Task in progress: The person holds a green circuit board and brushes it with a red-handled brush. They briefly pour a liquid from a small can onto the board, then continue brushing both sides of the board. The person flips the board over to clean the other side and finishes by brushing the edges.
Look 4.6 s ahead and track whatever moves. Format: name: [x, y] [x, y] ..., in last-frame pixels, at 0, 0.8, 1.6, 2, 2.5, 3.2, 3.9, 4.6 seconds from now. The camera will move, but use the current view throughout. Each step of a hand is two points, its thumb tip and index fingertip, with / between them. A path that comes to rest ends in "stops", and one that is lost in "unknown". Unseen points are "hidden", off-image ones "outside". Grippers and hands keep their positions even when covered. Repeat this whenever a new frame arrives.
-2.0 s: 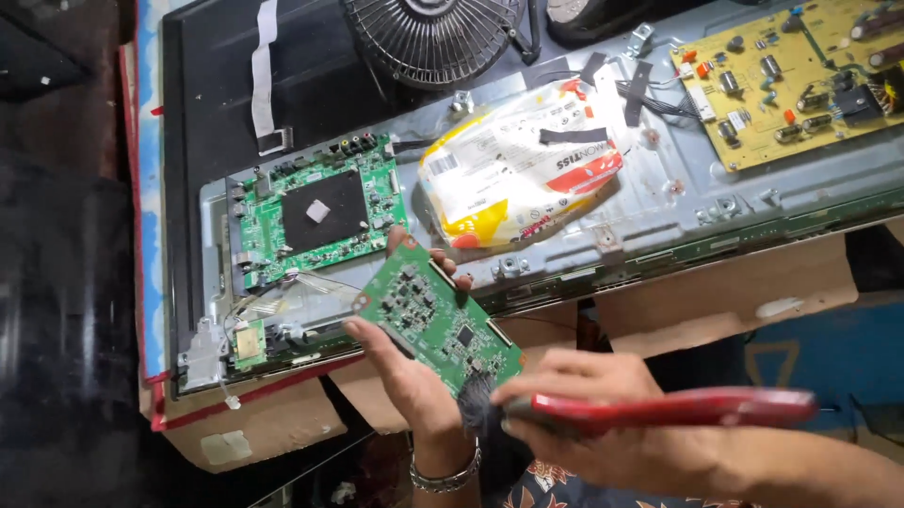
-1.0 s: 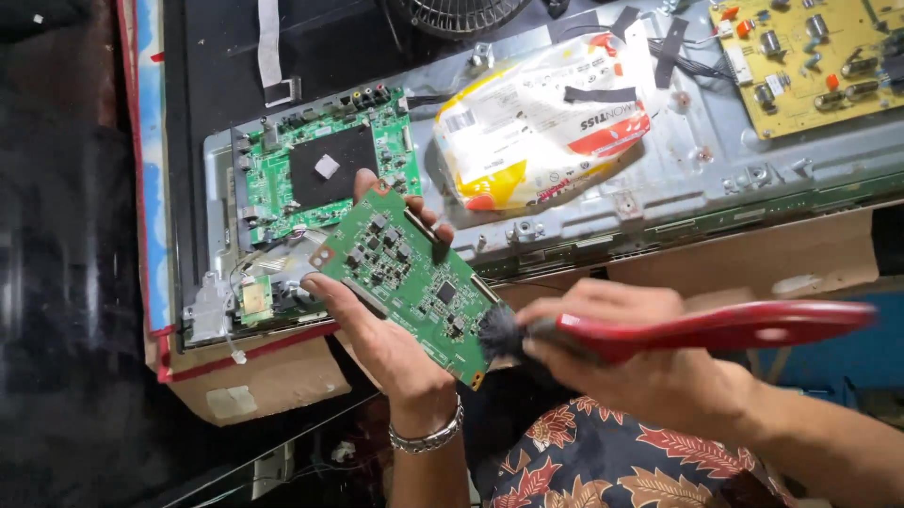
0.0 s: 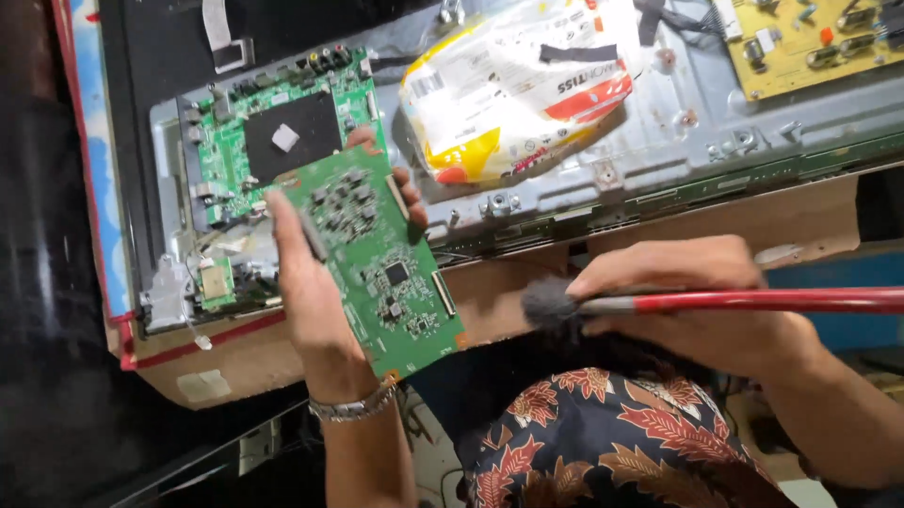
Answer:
green circuit board: [373, 262] [424, 271] [417, 257] [415, 257] [414, 254] [413, 256] [411, 258] [424, 313]
red-handled brush: [713, 301] [640, 359] [596, 282] [595, 284] [585, 281] [586, 290] [592, 301] [577, 316]
left hand: [267, 196]/[361, 139] [378, 173]/[466, 174] [343, 185]/[419, 153] [345, 189]/[417, 155] [340, 193]/[410, 150] [336, 202]/[404, 155] [331, 213]/[396, 160] [343, 369]/[356, 246]
right hand: [603, 336]/[574, 301] [546, 382]/[495, 359] [486, 301]/[476, 288] [485, 302]/[479, 288] [485, 301]/[477, 287] [483, 303]/[475, 295] [484, 303]/[478, 287] [490, 303]/[492, 286]

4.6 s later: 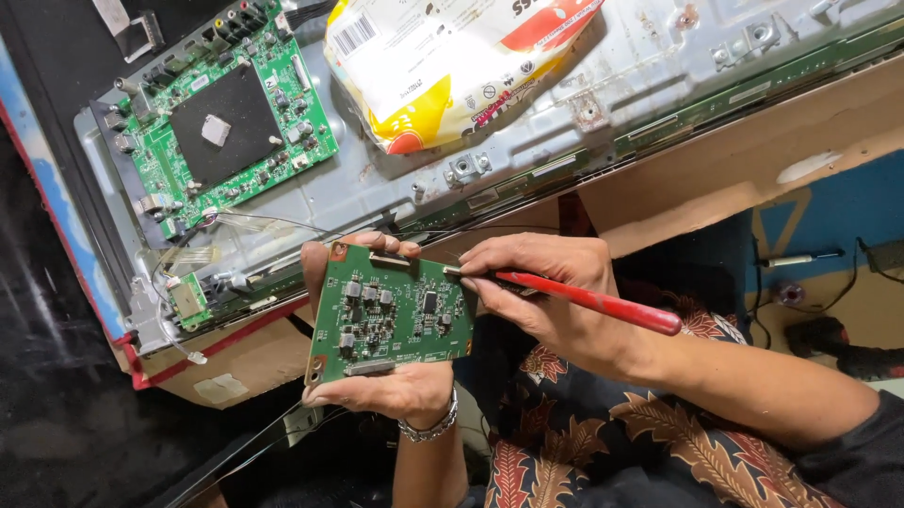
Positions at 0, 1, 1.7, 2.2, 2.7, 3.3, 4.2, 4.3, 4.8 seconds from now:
green circuit board: [391, 315] [407, 280] [448, 301] [413, 301] [347, 283] [299, 159] [327, 224] [353, 225] [408, 297]
red-handled brush: [565, 292] [520, 255] [642, 210] [612, 269] [655, 243] [688, 90] outside outside [590, 272]
left hand: [303, 399]/[304, 251] [348, 330]/[374, 216] [357, 263]/[400, 206] [327, 264]/[358, 211] [231, 260]/[255, 192] [122, 134]/[183, 26] [184, 172]/[256, 91] [221, 187]/[279, 108] [321, 250]/[377, 194]
right hand: [466, 289]/[465, 271] [437, 248]/[440, 237] [510, 213]/[495, 173] [500, 294]/[471, 280] [523, 278]/[485, 250] [555, 170]/[517, 167] outside outside [484, 291]/[454, 274]

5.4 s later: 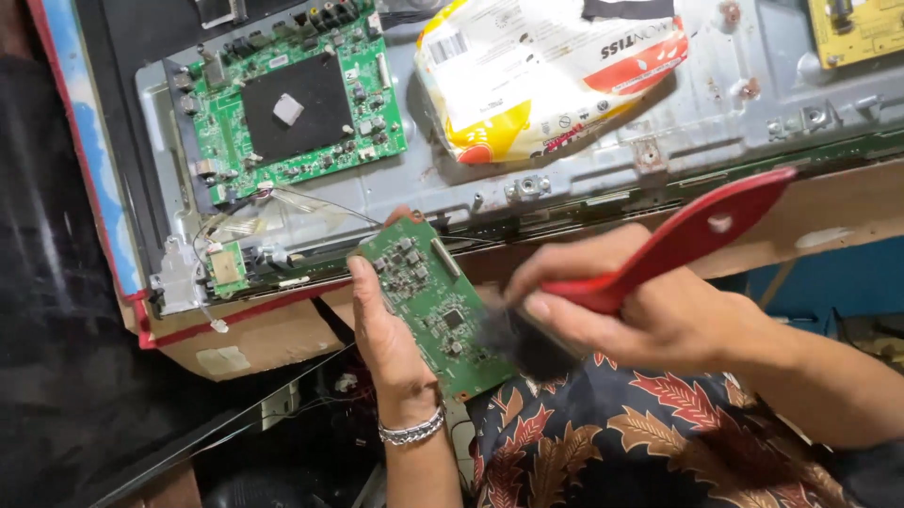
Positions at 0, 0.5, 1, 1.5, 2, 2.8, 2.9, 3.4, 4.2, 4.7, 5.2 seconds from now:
green circuit board: [435, 306] [406, 283] [394, 284] [444, 327] [452, 338] [447, 330] [447, 330] [448, 335] [430, 314] [430, 319] [374, 308]
red-handled brush: [629, 277] [656, 253] [661, 309] [617, 365] [621, 265] [623, 377] [638, 368] [635, 335] [631, 243] [608, 261] [601, 356]
left hand: [356, 261]/[407, 214] [309, 241]/[364, 184] [300, 241]/[359, 181] [379, 240]/[474, 226] [392, 240]/[484, 231] [381, 242]/[480, 229] [381, 240]/[477, 228] [373, 255]/[474, 239] [378, 269]/[394, 223] [385, 270]/[385, 263] [313, 275]/[334, 240]
right hand: [532, 290]/[507, 288] [552, 276]/[520, 261] [543, 360]/[523, 338] [530, 359]/[486, 350] [547, 292]/[475, 328] [524, 411]/[489, 401] [522, 390]/[490, 391] [540, 334]/[493, 347] [515, 266]/[501, 250] [492, 265]/[479, 237] [507, 368]/[493, 346]

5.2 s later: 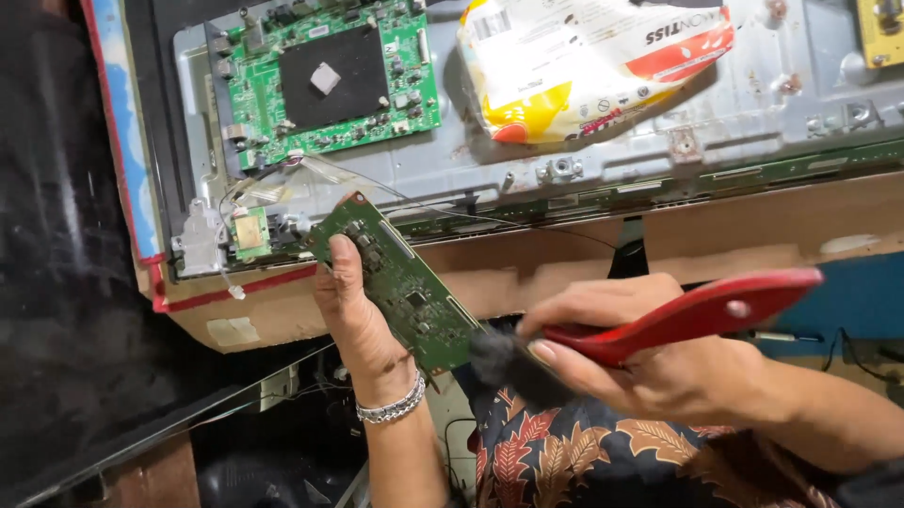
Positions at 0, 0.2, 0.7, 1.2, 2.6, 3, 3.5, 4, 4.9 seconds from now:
green circuit board: [397, 285] [406, 288] [417, 279] [400, 285] [403, 295] [427, 311] [430, 332] [439, 331] [408, 342]
red-handled brush: [636, 334] [680, 270] [599, 317] [677, 282] [617, 310] [665, 362] [606, 393] [594, 351] [605, 340]
left hand: [340, 247]/[361, 216] [340, 241]/[366, 224] [355, 275]/[341, 232] [333, 276]/[325, 248] [329, 270]/[344, 252] [399, 240]/[417, 241] [416, 259]/[443, 261] [429, 260]/[458, 255] [391, 270]/[420, 272]
right hand: [539, 343]/[523, 323] [561, 273]/[538, 250] [503, 288]/[500, 268] [588, 248]/[552, 247] [507, 322]/[490, 287] [626, 392]/[585, 382] [560, 428]/[526, 404] [532, 402]/[501, 382] [577, 360]/[537, 338]

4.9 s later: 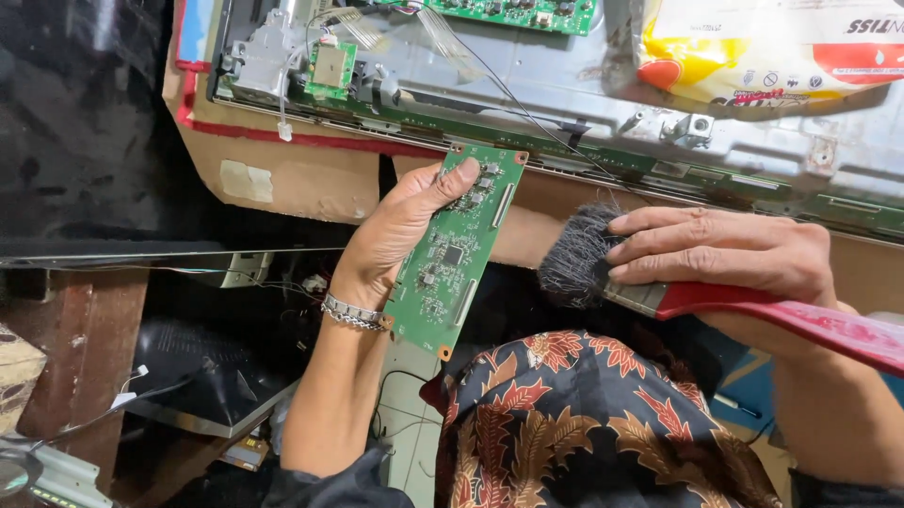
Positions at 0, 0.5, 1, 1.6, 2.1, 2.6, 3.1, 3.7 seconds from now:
green circuit board: [455, 250] [469, 251] [457, 293] [472, 278] [490, 265] [486, 263] [502, 258] [507, 274]
red-handled brush: [713, 299] [679, 379] [717, 242] [702, 313] [648, 335] [779, 217] [741, 227] [806, 248]
left hand: [473, 165]/[495, 183] [492, 171]/[504, 198] [486, 212]/[478, 247] [462, 210]/[465, 243] [469, 208]/[484, 216] [460, 223]/[449, 217] [471, 210]/[460, 239] [528, 195]/[547, 212]
right hand: [676, 309]/[621, 281] [578, 379]/[538, 349] [791, 268]/[600, 253] [593, 257]/[570, 219] [559, 276]/[535, 231] [688, 183]/[670, 141] [612, 202]/[596, 167] [734, 288]/[617, 256]

